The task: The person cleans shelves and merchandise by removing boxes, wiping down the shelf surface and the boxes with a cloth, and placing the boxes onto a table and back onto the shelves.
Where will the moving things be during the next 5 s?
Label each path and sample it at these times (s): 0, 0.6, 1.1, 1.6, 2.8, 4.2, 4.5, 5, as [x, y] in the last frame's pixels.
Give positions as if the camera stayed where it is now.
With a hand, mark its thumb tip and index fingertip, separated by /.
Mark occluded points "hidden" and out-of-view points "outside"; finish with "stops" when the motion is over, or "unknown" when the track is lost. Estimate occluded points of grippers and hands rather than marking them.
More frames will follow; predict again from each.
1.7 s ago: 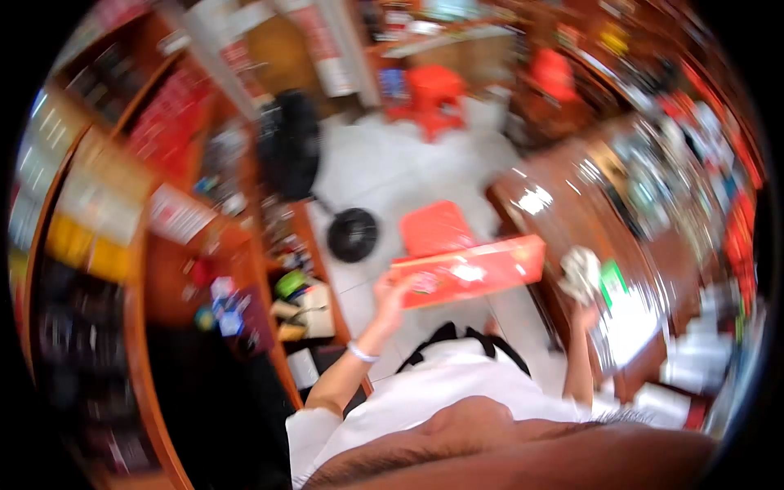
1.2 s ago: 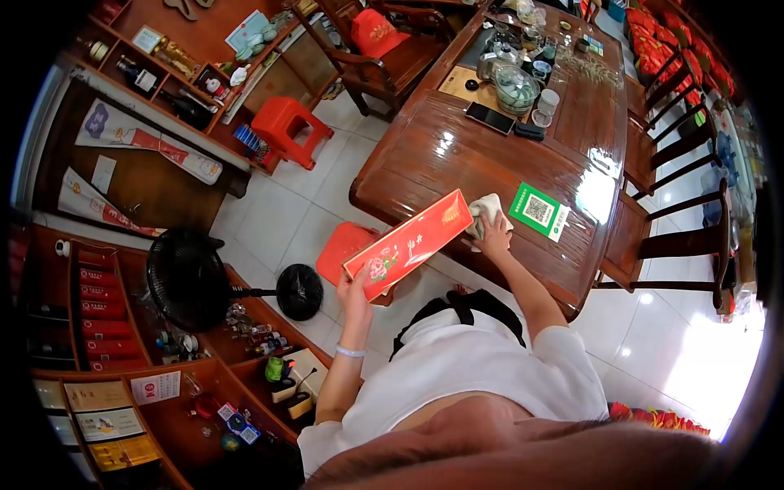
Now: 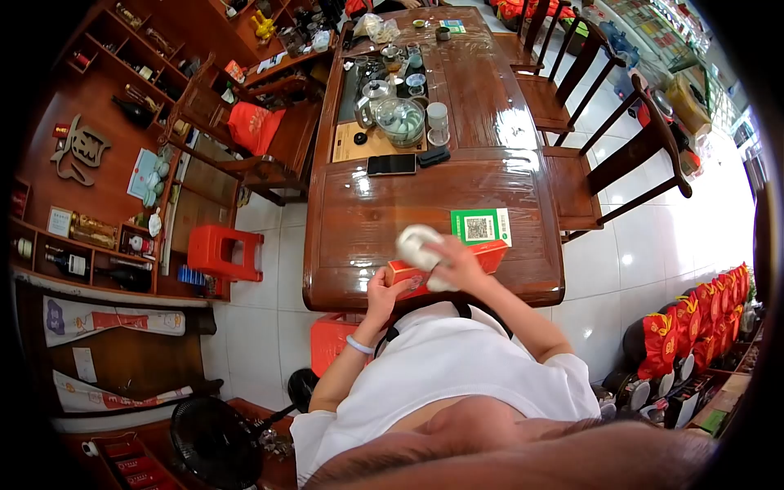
red flower-print carton: [451, 263] [401, 226] [383, 219] [435, 196] hidden hidden hidden hidden
white cloth: [421, 249] [513, 252] [430, 225] [532, 242] [385, 280] outside outside hidden
left hand: [409, 280]/[402, 271] [365, 249]/[358, 244] [350, 243]/[341, 240] [401, 225]/[395, 215] [428, 460]/[432, 458] outside outside unknown
right hand: [439, 265]/[429, 244] [509, 274]/[515, 256] [440, 235]/[438, 231] [530, 265]/[535, 251] [406, 280]/[389, 270] outside outside outside

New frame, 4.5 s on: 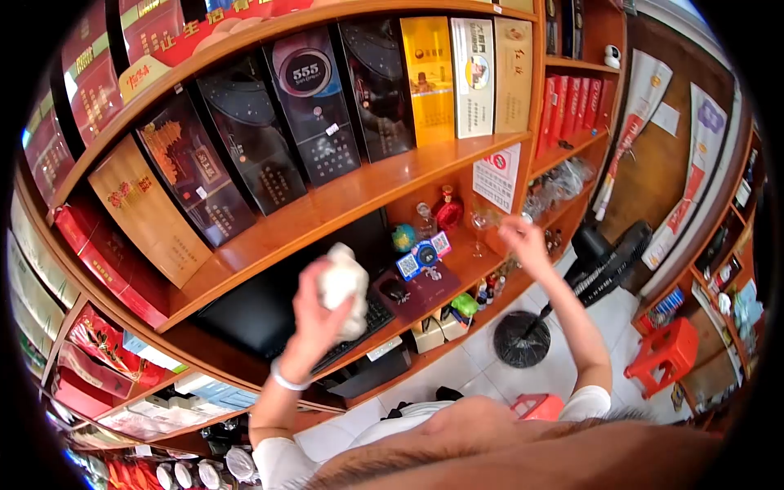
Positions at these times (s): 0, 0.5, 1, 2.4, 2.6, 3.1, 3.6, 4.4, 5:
white cloth: [344, 289] [338, 198] [373, 180] stops
left hand: [352, 296]/[327, 263] [371, 195]/[362, 174] [413, 173]/[401, 163] [418, 172]/[399, 164] [418, 172]/[400, 164] [418, 172]/[400, 163] [418, 172]/[400, 163] [416, 172]/[400, 161] [416, 171]/[404, 156]
right hand: [502, 232]/[502, 224] [537, 105]/[546, 101] [525, 90]/[529, 87] [516, 87]/[529, 100] [516, 88]/[529, 99] [516, 83]/[516, 90] [516, 89]/[516, 90] [504, 85]/[522, 82] [509, 88]/[531, 85]

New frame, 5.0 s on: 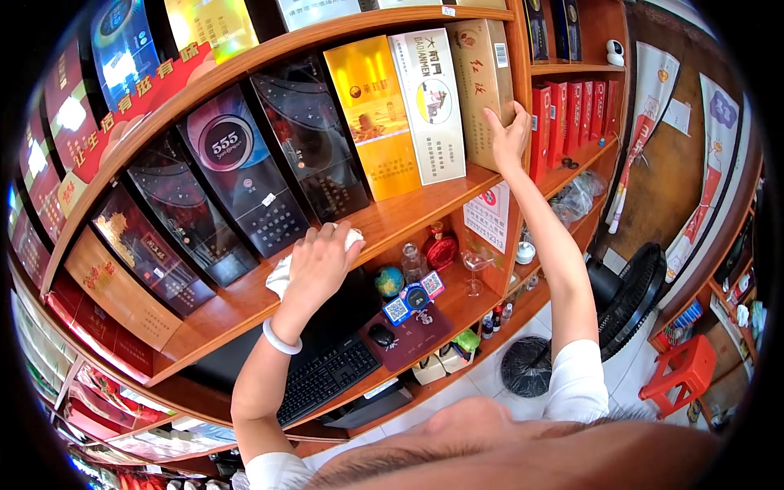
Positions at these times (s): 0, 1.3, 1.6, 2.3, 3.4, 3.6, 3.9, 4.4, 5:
white cloth: [309, 260] [307, 261] [306, 263] [291, 271] [294, 268] [294, 268] [293, 272] stops
tan carton with red lettering: [483, 94] [532, 113] [520, 171] [501, 402] hidden hidden hidden hidden hidden
left hand: [358, 245]/[345, 226] [354, 243]/[346, 227] [355, 246]/[352, 232] [353, 271]/[361, 244] [349, 255]/[353, 238] [348, 255]/[354, 234] [350, 254]/[351, 245] [350, 253]/[350, 250] [354, 258]/[351, 242]
right hand: [485, 112]/[515, 104] [538, 136]/[562, 123] [530, 206]/[546, 181] [504, 414]/[509, 404] outside outside outside [505, 351]/[507, 340] [443, 115]/[467, 102]

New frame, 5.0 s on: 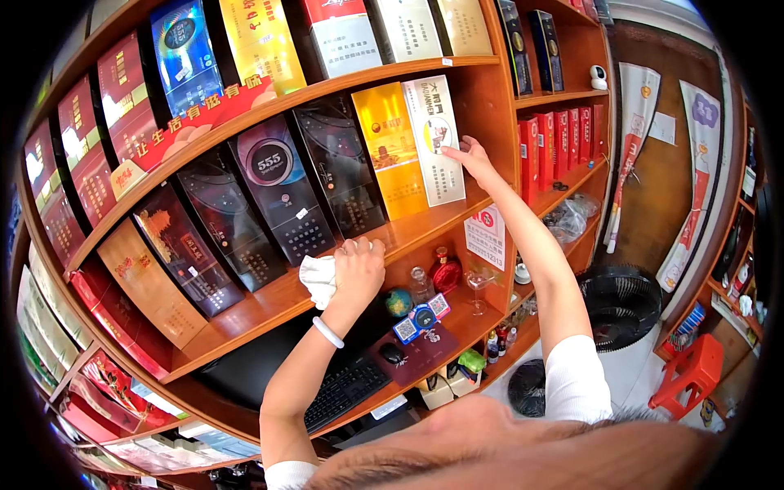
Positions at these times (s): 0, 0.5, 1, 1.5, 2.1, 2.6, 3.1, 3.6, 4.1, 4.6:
white Daqianmen carton: [436, 140] [447, 134] [461, 172] [375, 207] [363, 212] stops
left hand: [374, 263]/[372, 249] [380, 245]/[370, 247] [377, 241]/[368, 243] [379, 243]/[368, 222] [374, 252]/[369, 231] stops
right hand: [444, 147]/[464, 136] [457, 132]/[452, 143] [477, 175]/[460, 175] [390, 219]/[386, 203] [424, 145]/[430, 141] [325, 61]/[372, 22] [325, 65]/[372, 20] [327, 63]/[371, 22] [326, 64]/[369, 22] [373, 128]/[381, 112]

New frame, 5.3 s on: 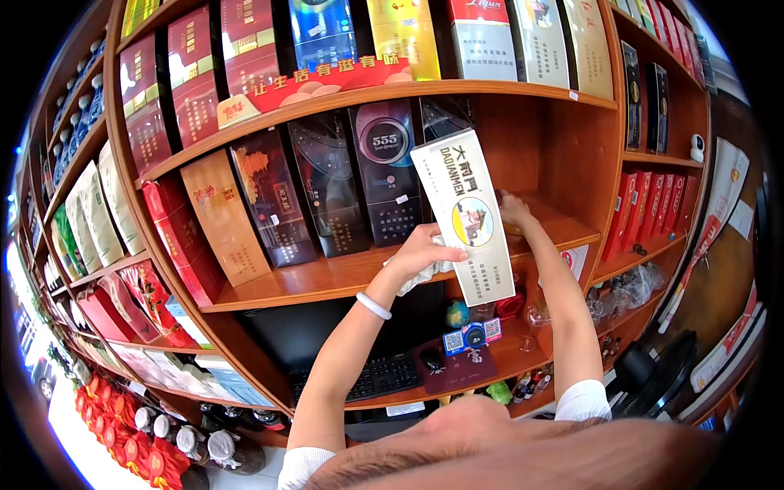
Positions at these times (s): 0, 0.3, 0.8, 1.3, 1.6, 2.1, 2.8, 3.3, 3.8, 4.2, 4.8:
white cloth: [419, 269] [419, 270] [420, 269] [419, 270] [416, 268] [405, 277] hidden hidden outside outside outside
white Daqianmen carton: [466, 218] [465, 217] [465, 216] [469, 219] [478, 227] [501, 256] [507, 429] hidden hidden hidden hidden
shiny yellow carton: [509, 211] [513, 224] [527, 198] [526, 249] [507, 267] [526, 293] [527, 449] hidden hidden hidden hidden
left hand: [464, 257]/[464, 238] [465, 255]/[464, 235] [461, 254]/[463, 233] [463, 257]/[464, 236] [462, 261]/[466, 239] [474, 298]/[474, 272] [486, 463]/[486, 456] outside outside outside outside
right hand: [481, 213]/[500, 191] [494, 229]/[504, 202] [543, 229]/[557, 209] [532, 295]/[539, 269] [500, 321]/[518, 285] [481, 339]/[541, 314] [499, 481]/[498, 475] outside outside unknown

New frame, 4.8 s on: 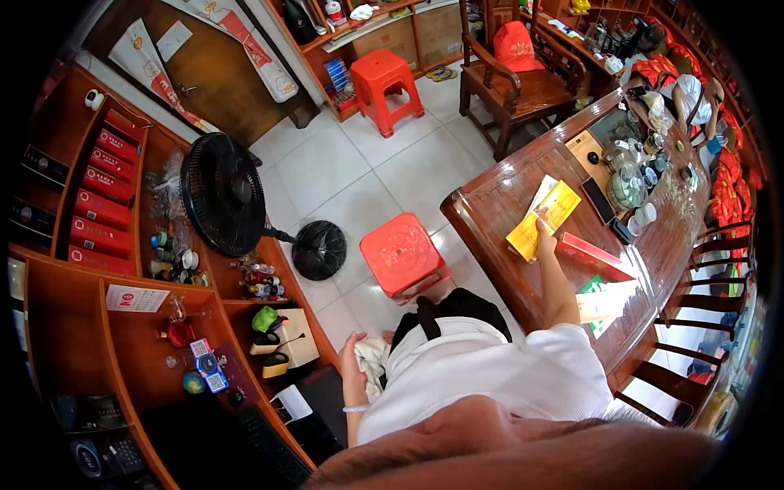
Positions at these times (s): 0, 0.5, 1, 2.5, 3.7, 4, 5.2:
white cloth: [372, 363] [358, 364] [317, 390] outside [120, 403] [115, 400] [215, 360]
white Daqianmen carton: [540, 200] hidden hidden hidden hidden hidden [340, 264]
shiny yellow carton: [544, 220] hidden hidden hidden hidden hidden [350, 290]
glossy black carton: [86, 410] [86, 410] [86, 410] [98, 400] [135, 350] [148, 329] [180, 324]
left hand: [353, 334]/[365, 336] [338, 339]/[348, 338] [289, 381]/[299, 377] outside [100, 381]/[103, 386] [99, 378]/[101, 386] [195, 346]/[202, 341]
right hand: [537, 221]/[542, 229] [524, 208]/[536, 205] [207, 321]/[205, 319] [95, 383]/[101, 383] [168, 338]/[167, 335] [187, 321]/[188, 316] [214, 329]/[219, 324]

